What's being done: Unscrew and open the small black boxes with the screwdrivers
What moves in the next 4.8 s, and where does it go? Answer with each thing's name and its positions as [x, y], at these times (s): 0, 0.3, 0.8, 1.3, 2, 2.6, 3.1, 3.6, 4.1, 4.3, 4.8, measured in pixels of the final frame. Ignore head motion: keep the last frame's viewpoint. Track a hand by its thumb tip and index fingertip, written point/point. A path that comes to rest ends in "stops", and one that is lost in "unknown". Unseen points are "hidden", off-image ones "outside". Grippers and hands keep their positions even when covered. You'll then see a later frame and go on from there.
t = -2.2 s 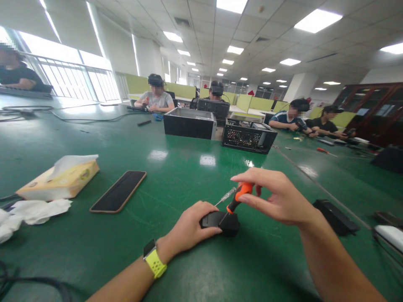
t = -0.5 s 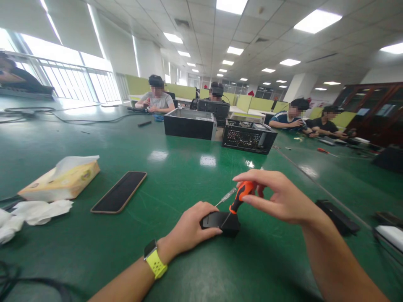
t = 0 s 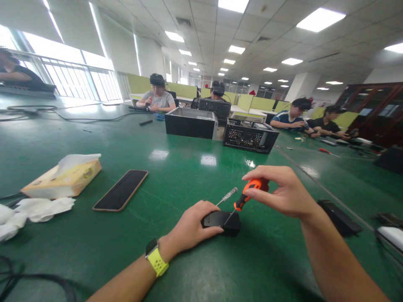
right hand: [247, 193]/[245, 185] [243, 192]/[242, 185] [244, 192]/[242, 184] [242, 196]/[241, 185] [246, 198]/[238, 183] [248, 195]/[243, 184] [248, 193]/[241, 181] [243, 195]/[238, 184] [243, 195]/[237, 185] [243, 196]/[238, 185] [238, 204]/[238, 191]

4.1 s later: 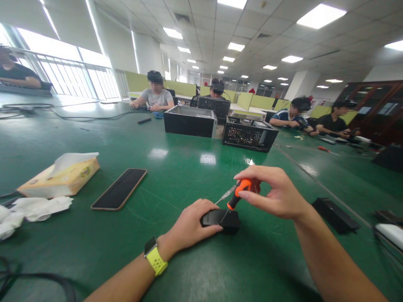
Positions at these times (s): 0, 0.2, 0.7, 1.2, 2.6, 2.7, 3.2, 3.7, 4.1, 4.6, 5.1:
orange and black screwdriver: [235, 198] [235, 198] [235, 202] [239, 204] [237, 198] [243, 202] [238, 202] [239, 202] [241, 203] [248, 190] [241, 196]
right hand: [242, 194]/[236, 183] [241, 194]/[236, 183] [237, 202]/[237, 190] [238, 200]/[235, 190] [247, 196]/[238, 183] [246, 195]/[239, 185] [246, 201]/[245, 194] [246, 199]/[244, 192] [247, 200]/[248, 194] [252, 181]/[253, 180] [245, 188]/[244, 189]

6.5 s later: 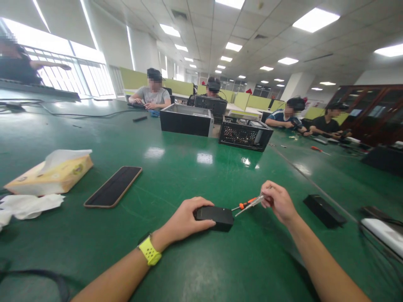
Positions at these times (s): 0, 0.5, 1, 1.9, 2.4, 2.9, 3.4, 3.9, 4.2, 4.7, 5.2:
thin clear-handled screwdriver: [253, 204] [252, 204] [251, 203] [254, 206] [250, 217] [248, 222] [250, 217] [242, 217] [241, 218] [242, 218] [254, 207]
right hand: [262, 190]/[266, 196] [260, 192]/[263, 196] [260, 192]/[264, 197] [262, 201]/[265, 203] [259, 215]/[264, 222] [256, 213]/[262, 222] [257, 210]/[260, 218] [247, 217]/[251, 223] [246, 216]/[250, 223] [245, 218]/[251, 226] [257, 215]/[260, 219]

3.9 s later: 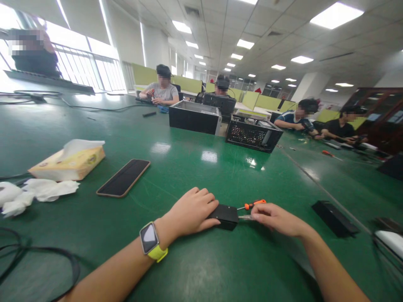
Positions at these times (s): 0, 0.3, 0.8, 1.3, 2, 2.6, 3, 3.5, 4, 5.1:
small black box: [222, 216] [225, 217] [226, 216] [221, 213] [237, 199] [293, 185] stops
small black box: [335, 219] [335, 219] [335, 219] [335, 219] [335, 219] [335, 219] [335, 219] [330, 219] [317, 230] [211, 219]
orange and black screwdriver: [251, 206] [251, 206] [251, 206] [251, 206] [251, 206] [251, 206] [251, 206] [251, 206] [251, 206] [239, 199]
thin clear-handled screwdriver: [248, 217] [246, 218] [248, 217] [268, 205] [260, 200] [303, 187] [304, 187] [332, 190] [343, 235] [231, 195]
left hand: [220, 224]/[217, 209] [219, 225]/[214, 210] [218, 223]/[216, 209] [217, 221]/[216, 206] [213, 197]/[211, 187] [208, 192]/[207, 187] [208, 194]/[208, 190] [207, 194]/[207, 192] [213, 202]/[213, 197] [213, 230]/[215, 213]
right hand: [253, 218]/[256, 224] [251, 216]/[255, 224] [250, 218]/[256, 227] [263, 217]/[266, 220] [242, 208]/[244, 202] [290, 184]/[303, 190] [294, 186]/[302, 190] [312, 188]/[325, 194] [316, 233]/[315, 231] [241, 202]/[233, 199]

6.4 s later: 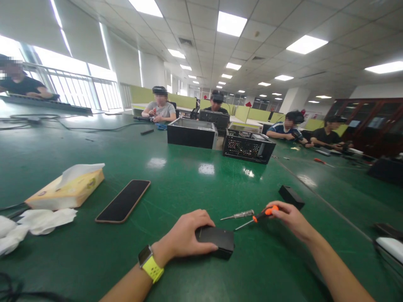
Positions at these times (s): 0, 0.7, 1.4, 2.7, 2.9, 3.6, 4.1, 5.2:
orange and black screwdriver: [259, 216] [242, 209] [239, 211] [242, 208] stops
right hand: [272, 211]/[267, 209] [251, 183]/[255, 200] [242, 185]/[248, 200] [242, 204]/[240, 196] [249, 207]/[244, 201] [249, 206]/[240, 195] [246, 204]/[239, 193] [246, 206]/[242, 197]

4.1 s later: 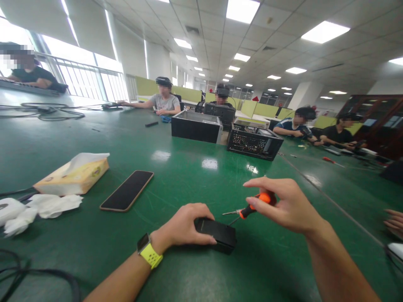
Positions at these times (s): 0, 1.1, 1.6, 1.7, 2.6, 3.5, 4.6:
small black box: [217, 233] [217, 233] [218, 233] [219, 233] [232, 240] [230, 231] [229, 228]
orange and black screwdriver: [248, 209] [248, 207] [249, 209] [248, 206] [250, 215] [257, 213] [255, 211]
left hand: [217, 245]/[215, 225] [217, 247]/[215, 226] [218, 249]/[216, 226] [220, 249]/[217, 226] [235, 255]/[227, 233] [232, 242]/[224, 223] [229, 238]/[224, 222]
right hand: [252, 200]/[244, 189] [252, 202]/[247, 192] [249, 202]/[246, 191] [249, 200]/[247, 190] [246, 198]/[253, 204] [256, 203]/[253, 198] [250, 212]/[243, 194]

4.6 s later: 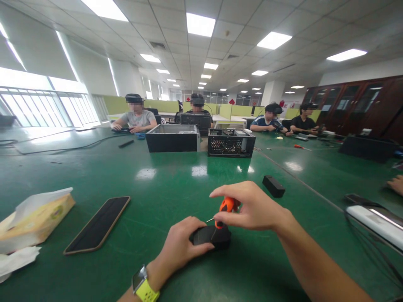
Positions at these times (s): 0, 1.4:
right hand: [218, 217]/[211, 201] [226, 221]/[223, 214]

